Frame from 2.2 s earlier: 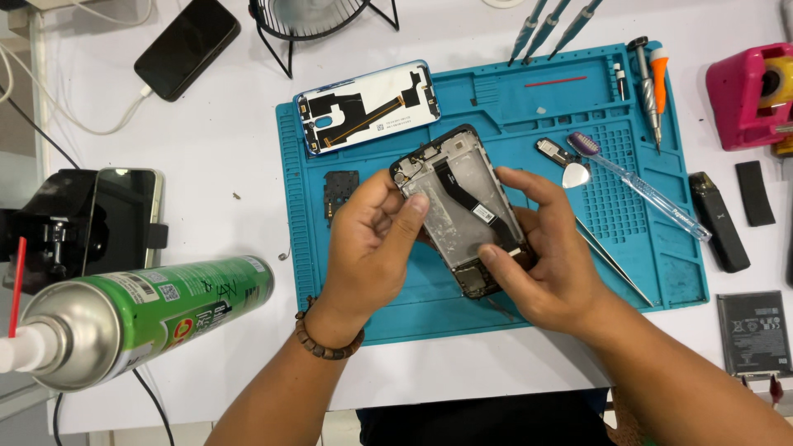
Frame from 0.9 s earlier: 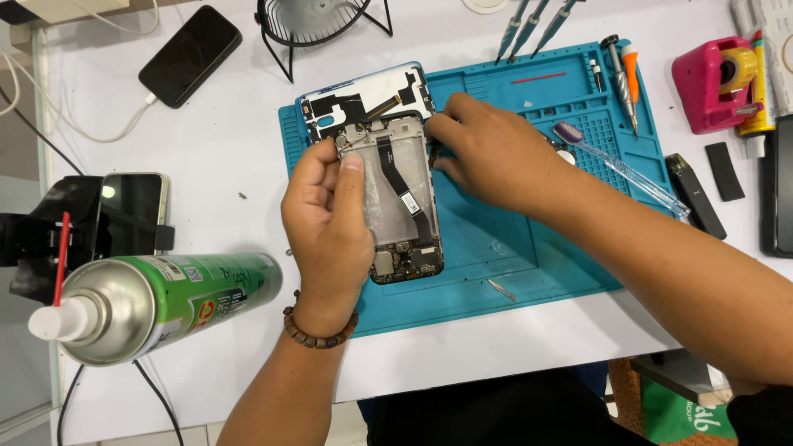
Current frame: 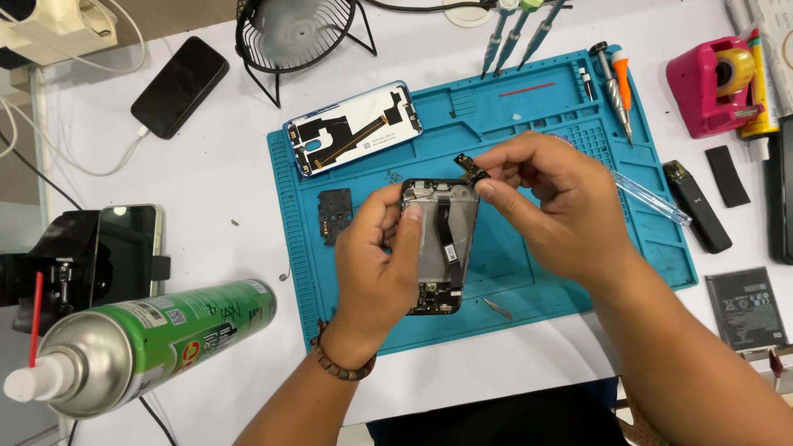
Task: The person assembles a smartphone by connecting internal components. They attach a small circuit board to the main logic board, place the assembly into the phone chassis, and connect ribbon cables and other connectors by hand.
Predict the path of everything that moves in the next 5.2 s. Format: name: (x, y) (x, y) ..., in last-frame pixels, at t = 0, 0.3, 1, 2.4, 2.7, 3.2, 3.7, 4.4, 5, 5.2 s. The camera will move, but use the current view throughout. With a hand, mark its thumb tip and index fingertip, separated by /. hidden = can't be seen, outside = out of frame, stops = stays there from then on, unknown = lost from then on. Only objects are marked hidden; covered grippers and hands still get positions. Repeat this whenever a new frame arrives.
open smartphone chassis with black ribbon cable: (436, 245) (445, 233) (452, 229) (450, 233) stops
small black and gold circuit board: (472, 170) (477, 168) (509, 169) (488, 172) (467, 175) (450, 181) (447, 185) stops
left hand: (413, 209)/(425, 197) (425, 205)/(426, 174) (429, 209)/(443, 188) (428, 218)/(430, 189) (431, 220)/(421, 181) (430, 218)/(419, 179) (433, 219)/(424, 177) stops
right hand: (482, 184)/(481, 162) (488, 182)/(482, 165) (516, 181)/(497, 169) (488, 193)/(492, 170) (480, 179)/(483, 176) (481, 177)/(477, 177) (469, 190)/(468, 184) (469, 187)/(470, 176) (462, 193)/(472, 175) (461, 195)/(470, 176)

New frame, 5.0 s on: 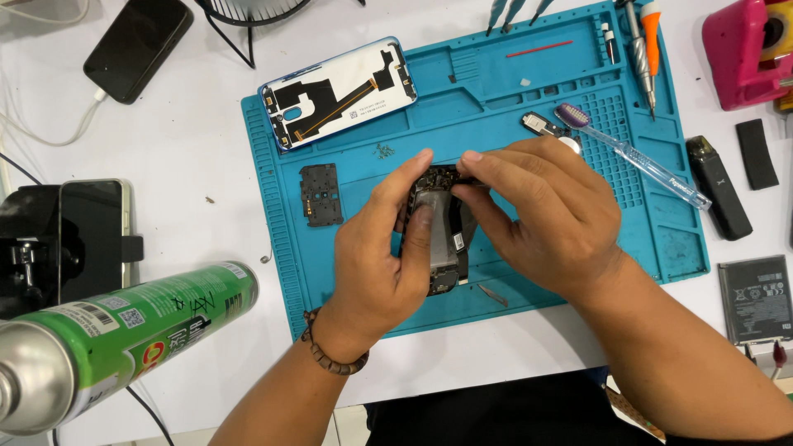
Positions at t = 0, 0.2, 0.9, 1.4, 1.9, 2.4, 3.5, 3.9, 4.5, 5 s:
small black and gold circuit board: (439, 178) (438, 180) (429, 187) (433, 193) (430, 192) (426, 193) (425, 196) (429, 197) stops
left hand: (426, 211)/(426, 159) (431, 212)/(419, 157) (424, 208)/(420, 169) (418, 208)/(414, 178) (414, 206)/(412, 172) (412, 206)/(411, 175) (411, 208)/(411, 186) (414, 211)/(412, 184) (403, 214)/(419, 175) (408, 205)/(423, 174)
right hand: (459, 180)/(472, 161) (458, 183)/(469, 162) (462, 184)/(447, 183) (458, 193)/(464, 168) (460, 198)/(460, 187) (471, 193)/(452, 194) (475, 202)/(455, 193) (452, 195)/(453, 176) (459, 188)/(461, 180) (460, 185)/(453, 167)

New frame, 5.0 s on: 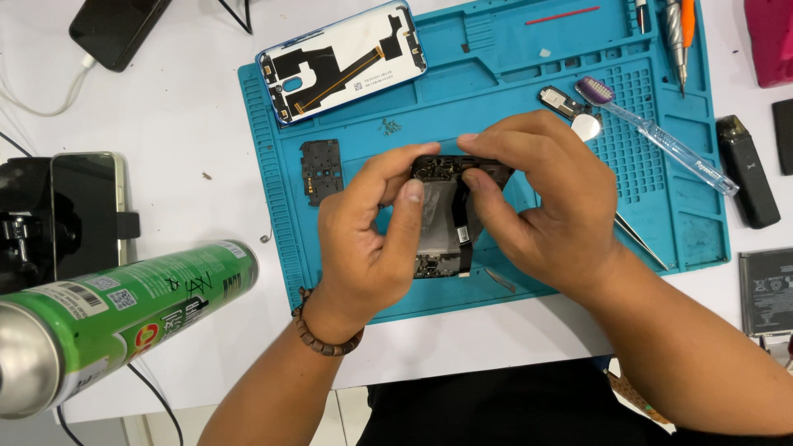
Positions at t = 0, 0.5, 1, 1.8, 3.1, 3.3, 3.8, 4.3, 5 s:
left hand: (416, 185)/(433, 150) (416, 185)/(432, 154) (410, 187)/(425, 164) (416, 188)/(430, 154) (419, 187)/(429, 152) (421, 186)/(432, 154) stops
right hand: (473, 163)/(467, 142) (474, 165)/(462, 150) (467, 173)/(457, 153) (463, 169)/(456, 175) (461, 177)/(456, 179) (463, 174)/(458, 176) (462, 173)/(457, 175) (464, 173)/(466, 153) (460, 173)/(470, 153)

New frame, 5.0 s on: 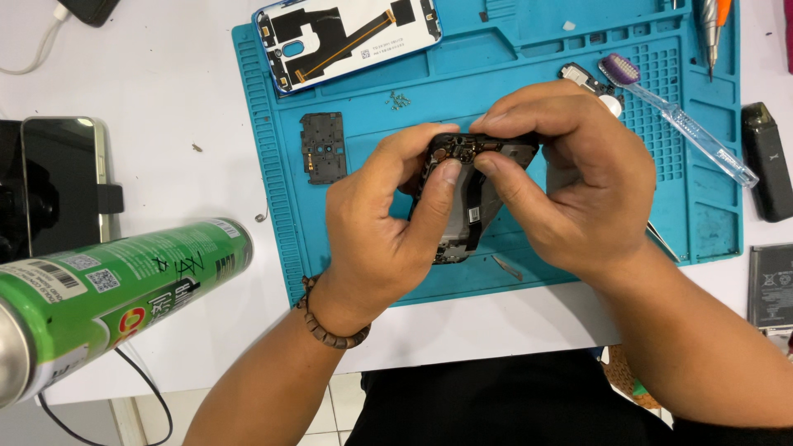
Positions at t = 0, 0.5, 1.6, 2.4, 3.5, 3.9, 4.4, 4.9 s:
open smartphone chassis with black ribbon cable: (467, 198) (467, 200) (464, 208) (461, 212) stops
small black and gold circuit board: (462, 149) (463, 150) (458, 167) (455, 175) (453, 172) (453, 174) (453, 177) (454, 185)
left hand: (450, 168)/(451, 134) (450, 169)/(451, 137) (451, 190)/(446, 156) (450, 193)/(442, 164) (448, 192)/(439, 157) (446, 194)/(440, 161) (446, 198)/(440, 165) (449, 205)/(440, 173)
right hand: (482, 151)/(496, 129) (481, 155)/(509, 136) (489, 168)/(492, 166) (478, 171)/(483, 177) (483, 174)/(471, 177) (481, 173)/(469, 177) (478, 178)/(467, 182) (483, 191)/(471, 190)

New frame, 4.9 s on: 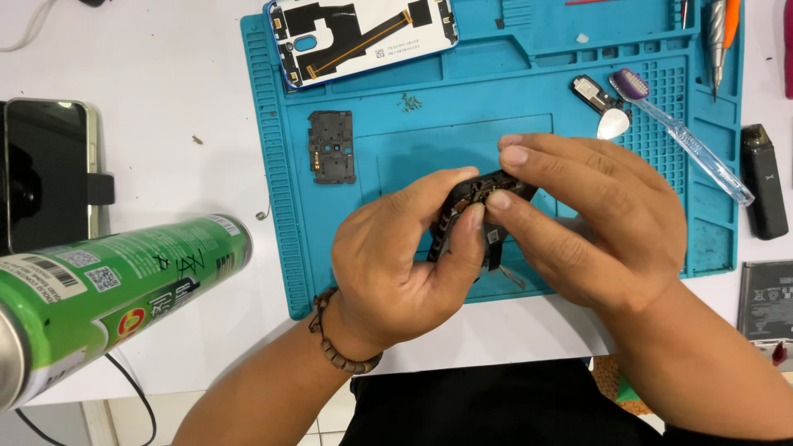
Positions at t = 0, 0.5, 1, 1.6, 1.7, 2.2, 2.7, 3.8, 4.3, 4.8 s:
small black and gold circuit board: (480, 193) (480, 192) (482, 188) (478, 188) (476, 189) (491, 167) (490, 173) (490, 169) (478, 172) (479, 176)
left hand: (472, 213)/(463, 179) (473, 209)/(465, 175) (471, 204)/(466, 169) (481, 200)/(475, 168) (478, 199)/(468, 177) (471, 186)/(487, 160) (480, 187)/(484, 179) (476, 181)/(485, 181) (467, 168)/(465, 182) (470, 175)/(469, 181)
right hand: (510, 201)/(496, 199) (511, 195)/(496, 195) (521, 189)/(537, 139) (512, 185)/(511, 165) (508, 188)/(507, 168) (527, 163)/(523, 146) (498, 181)/(506, 153) (517, 165)/(504, 156) (519, 173)/(483, 156) (515, 171)/(486, 160)

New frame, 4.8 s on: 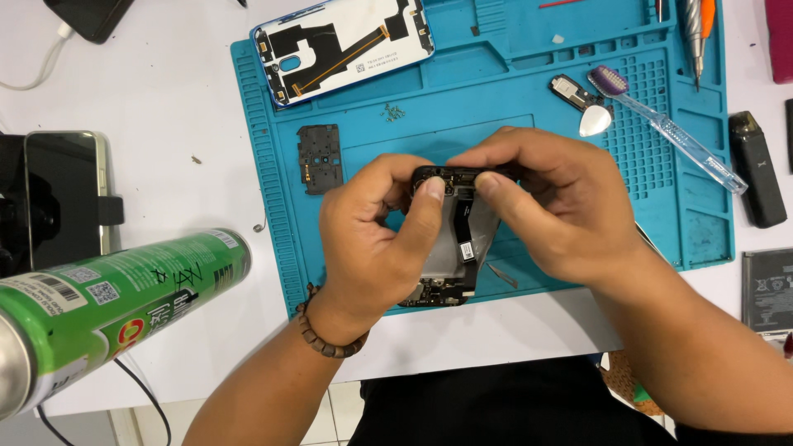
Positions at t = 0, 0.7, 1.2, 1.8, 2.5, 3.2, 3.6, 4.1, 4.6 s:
open smartphone chassis with black ribbon cable: (452, 235) (456, 235) (464, 250) (468, 262) (467, 254) (481, 290) (477, 277) (455, 262) (451, 259)
small black and gold circuit board: (449, 182) (455, 193) (458, 223) (449, 212) (459, 235) hidden hidden (442, 215) (445, 198)
left hand: (436, 182)/(439, 188) (442, 196)/(448, 196) (443, 224)/(448, 212) (428, 205)/(440, 210) (450, 242)/(448, 221) (461, 308)/(456, 273) (456, 296)/(454, 259) (424, 208)/(428, 220) (427, 191)/(432, 206)
right hand: (483, 176)/(457, 166) (482, 192)/(465, 184) (488, 220)/(475, 203) (488, 241)/(476, 189) (499, 228)/(486, 211) (502, 285)/(487, 263) (499, 270)/(482, 250) (485, 218)/(471, 182) (495, 193)/(478, 182)

